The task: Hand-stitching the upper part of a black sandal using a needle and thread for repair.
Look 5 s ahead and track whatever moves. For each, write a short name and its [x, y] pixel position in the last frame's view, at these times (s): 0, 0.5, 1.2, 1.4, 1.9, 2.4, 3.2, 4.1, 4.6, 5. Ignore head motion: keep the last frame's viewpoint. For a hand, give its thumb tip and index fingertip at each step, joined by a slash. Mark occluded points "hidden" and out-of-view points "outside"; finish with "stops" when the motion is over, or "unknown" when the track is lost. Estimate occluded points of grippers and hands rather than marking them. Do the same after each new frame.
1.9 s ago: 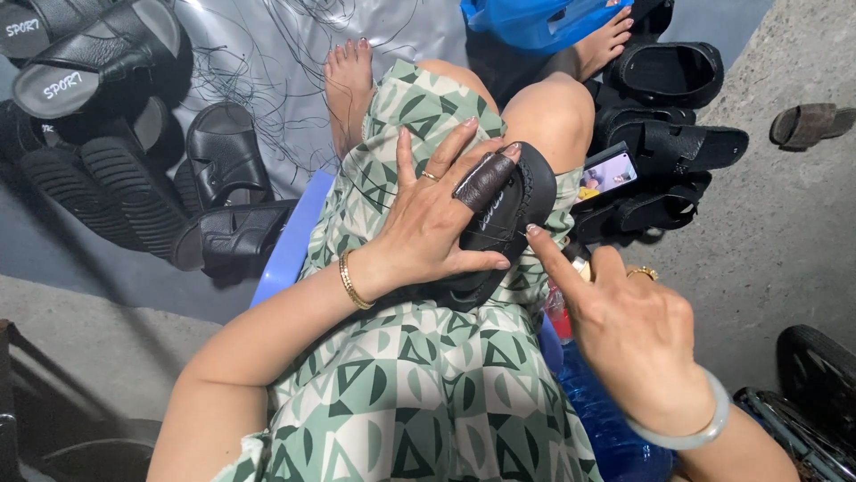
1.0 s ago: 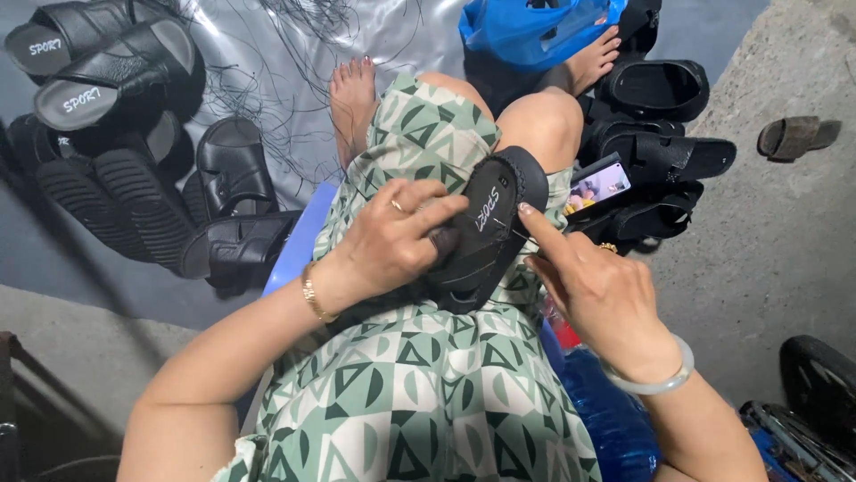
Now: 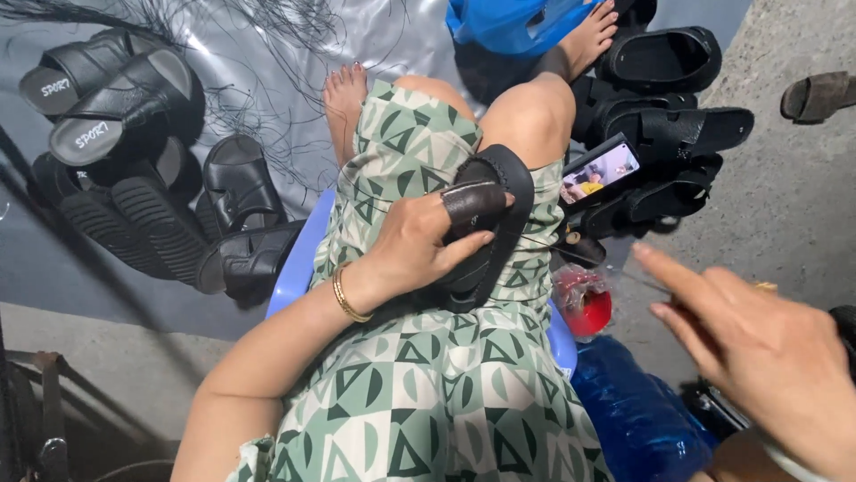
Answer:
wooden-handled stitching awl: [675, 295] [564, 269] [566, 269] [567, 269] [569, 269] [590, 236] [564, 243] [537, 228] [535, 240] [540, 236]
black stitching thread: [568, 254] [534, 251] [568, 232] [553, 233] [541, 231] [395, 213] [350, 194] [359, 201] [366, 207] [476, 222]
left hand: [485, 235]/[497, 196] [413, 199]/[395, 197] [427, 221]/[415, 217] [423, 224]/[425, 223] [329, 85]/[338, 119] [330, 155]/[335, 150] [495, 264]/[486, 155] [494, 261]/[482, 156] [452, 301]/[449, 296] [466, 252]/[477, 186]
right hand: [652, 311]/[632, 246] [531, 263]/[547, 249] [770, 232]/[793, 197] [721, 225]/[731, 202] [593, 225]/[590, 256] [582, 241]/[561, 206] [588, 248]/[518, 214] [539, 241]/[514, 215] [536, 244]/[503, 205] [540, 252]/[516, 208]

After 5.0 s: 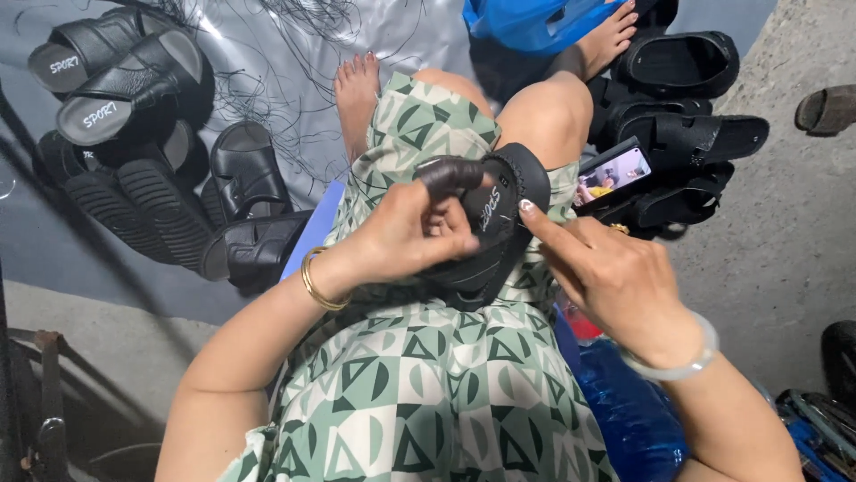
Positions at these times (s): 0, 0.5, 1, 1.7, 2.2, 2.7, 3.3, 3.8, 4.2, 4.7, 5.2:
wooden-handled stitching awl: [555, 238] [621, 320] [585, 246] [591, 256] [596, 263] [667, 260] [593, 247] [588, 234] [587, 250] [588, 249] [553, 236]
black stitching thread: [490, 221] [554, 267] [534, 240] [573, 237] [557, 221] [574, 236] [525, 128] stops
left hand: [479, 251]/[493, 185] [480, 221]/[459, 220] [466, 218]/[441, 220] [437, 214]/[405, 218] [372, 45]/[382, 84] [527, 257]/[488, 239] [467, 222]/[450, 170] [513, 250]/[501, 157] stops
right hand: [553, 255]/[532, 209] [606, 322]/[600, 302] [542, 234]/[543, 244] unknown

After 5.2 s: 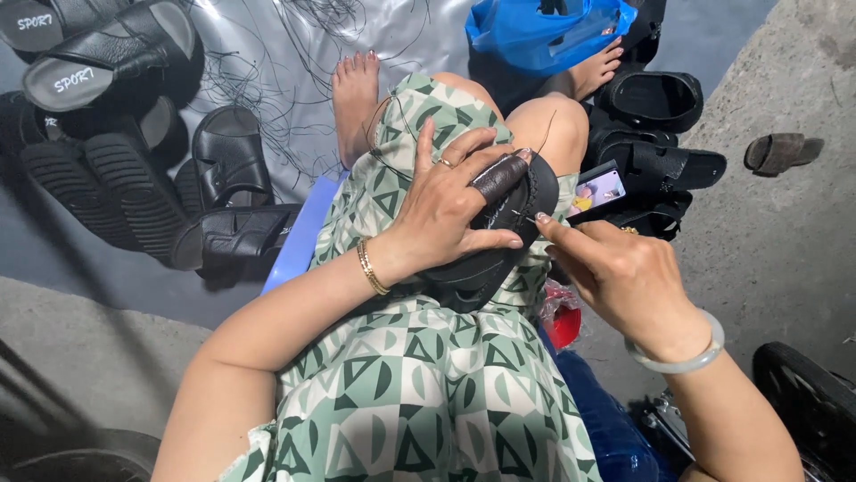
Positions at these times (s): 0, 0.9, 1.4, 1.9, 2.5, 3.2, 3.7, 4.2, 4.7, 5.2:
black SPORT sandal with stitched edge: [500, 233] [518, 230] [515, 225] [509, 229] [503, 231] [505, 233] [519, 234] [503, 233] stops
wooden-handled stitching awl: [564, 237] [573, 238] [583, 239] [570, 236] [567, 238] [565, 238] [604, 246] [583, 244] [585, 244] [588, 252]
black stitching thread: [548, 134] [531, 219] [511, 212] [542, 209] [462, 224] [530, 216] [545, 214] [539, 218] [551, 231] [550, 235]
left hand: [525, 246]/[517, 161] [498, 262]/[492, 245] [486, 248]/[467, 224] [504, 225]/[518, 210] [377, 233]/[359, 245] [495, 239]/[505, 218] [502, 251]/[534, 194] [516, 224]/[495, 208] [522, 225]/[484, 215] [521, 223]/[479, 216]
right hand: [557, 247]/[545, 217] [587, 243]/[557, 207] [590, 239]/[553, 203] [562, 247]/[553, 204] [592, 236]/[544, 207] [562, 244]/[549, 205] [597, 255]/[564, 209] [579, 254]/[557, 206] [582, 259]/[553, 209] [559, 268]/[569, 242]

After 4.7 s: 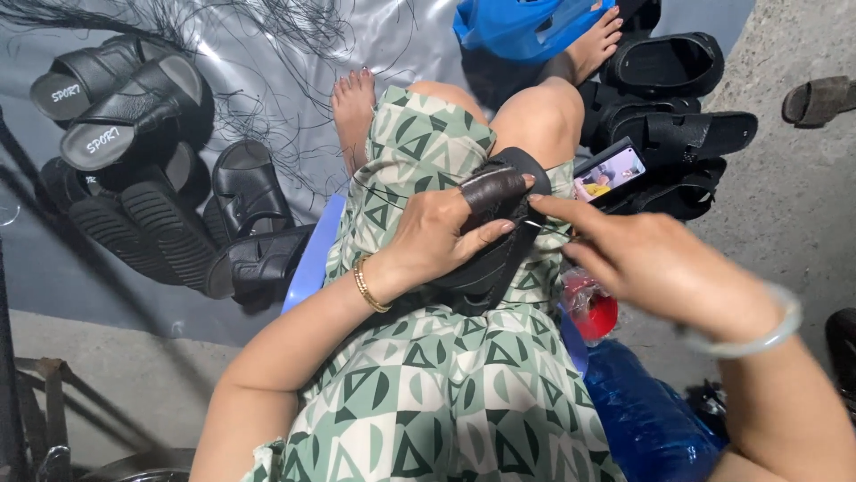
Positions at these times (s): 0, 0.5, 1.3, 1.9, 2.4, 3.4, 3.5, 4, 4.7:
wooden-handled stitching awl: [575, 236] [581, 243] [560, 241] [615, 251] [589, 256] [612, 223] [587, 227] [606, 237] [594, 239]
black stitching thread: [535, 228] [535, 231] [520, 224] [560, 237] [538, 234] [563, 200] [544, 214] [557, 219] [387, 202]
left hand: [507, 225]/[471, 218] [507, 222]/[466, 220] [512, 223]/[494, 213] [410, 137]/[401, 116] [465, 215]/[439, 229] [474, 205]/[479, 199] [448, 169]/[462, 181] [366, 56]/[362, 86] [299, 142]/[259, 161]
right hand: [574, 251]/[539, 204] [552, 263]/[561, 235] [537, 223]/[540, 229] [674, 228]/[626, 229] [545, 236]/[548, 244] [601, 211]/[611, 177] [557, 221]/[557, 204] [608, 194]/[607, 225] [600, 250]/[546, 209]

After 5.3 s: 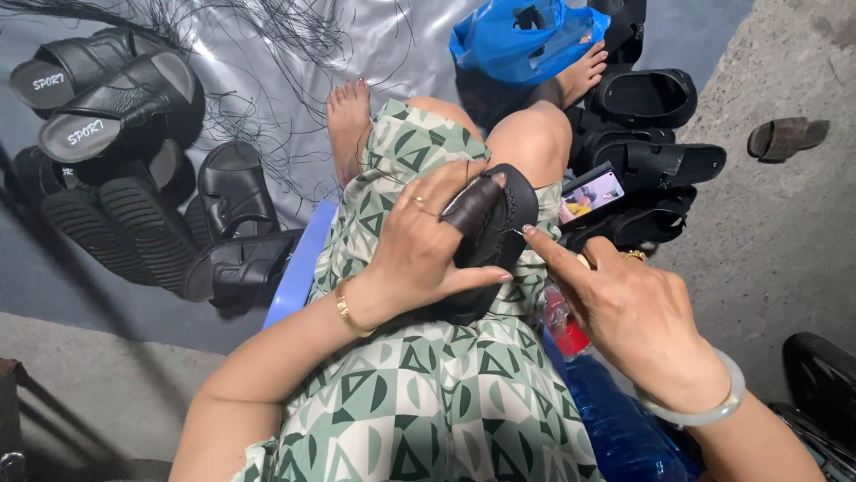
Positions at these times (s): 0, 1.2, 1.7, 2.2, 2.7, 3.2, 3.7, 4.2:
wooden-handled stitching awl: [580, 261] [561, 239] [554, 251] [558, 254] [552, 251] [556, 244] [657, 293] [579, 276]
black stitching thread: [388, 174] [388, 174] [417, 215] [377, 224] [505, 238] [493, 228] [562, 249] [529, 264]
left hand: [512, 277]/[494, 180] [504, 263]/[493, 183] [359, 226]/[347, 223] [103, 182]/[69, 201] [474, 295]/[463, 283] [484, 253]/[498, 194] [497, 232]/[514, 203] [470, 226]/[447, 228]
right hand: [576, 269]/[534, 228] [558, 252]/[530, 227] [543, 260]/[525, 232] [559, 256]/[526, 222] [541, 258]/[526, 221] [553, 259]/[527, 228] [624, 304]/[614, 251] [543, 287]/[548, 247]

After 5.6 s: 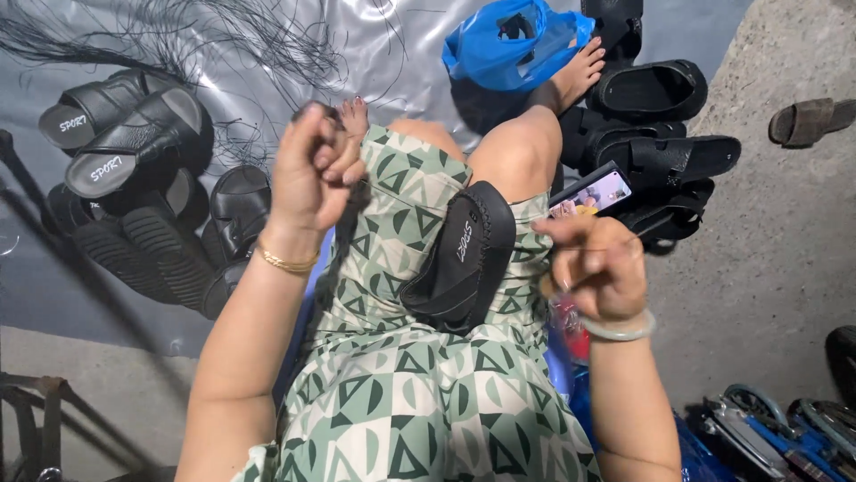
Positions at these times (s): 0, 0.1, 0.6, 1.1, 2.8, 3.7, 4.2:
black SPORT sandal with stitched edge: [460, 260] [460, 260] [465, 277] [531, 295] hidden hidden hidden
wooden-handled stitching awl: [564, 281] [558, 289] [600, 334] [554, 390] hidden [552, 308] [540, 303]
black stitching thread: [527, 241] [526, 253] [532, 289] hidden hidden hidden hidden
black slide sandal: [225, 288] [225, 288] [225, 288] [225, 288] [225, 288] [254, 245] [238, 41]
black slide sandal: [241, 210] [241, 210] [241, 210] [241, 210] [241, 210] [236, 184] [224, 154]
left hand: [318, 112]/[325, 138] [337, 115]/[336, 139] [416, 318]/[395, 306] [517, 429]/[515, 378] [240, 275]/[219, 277] [233, 231]/[194, 232] [237, 251]/[203, 232]
right hand: [570, 249]/[575, 264] [570, 239]/[575, 266] [624, 277]/[613, 254] [573, 358]/[581, 348] [456, 455]/[440, 434] [571, 265]/[576, 254] [557, 262]/[564, 243]

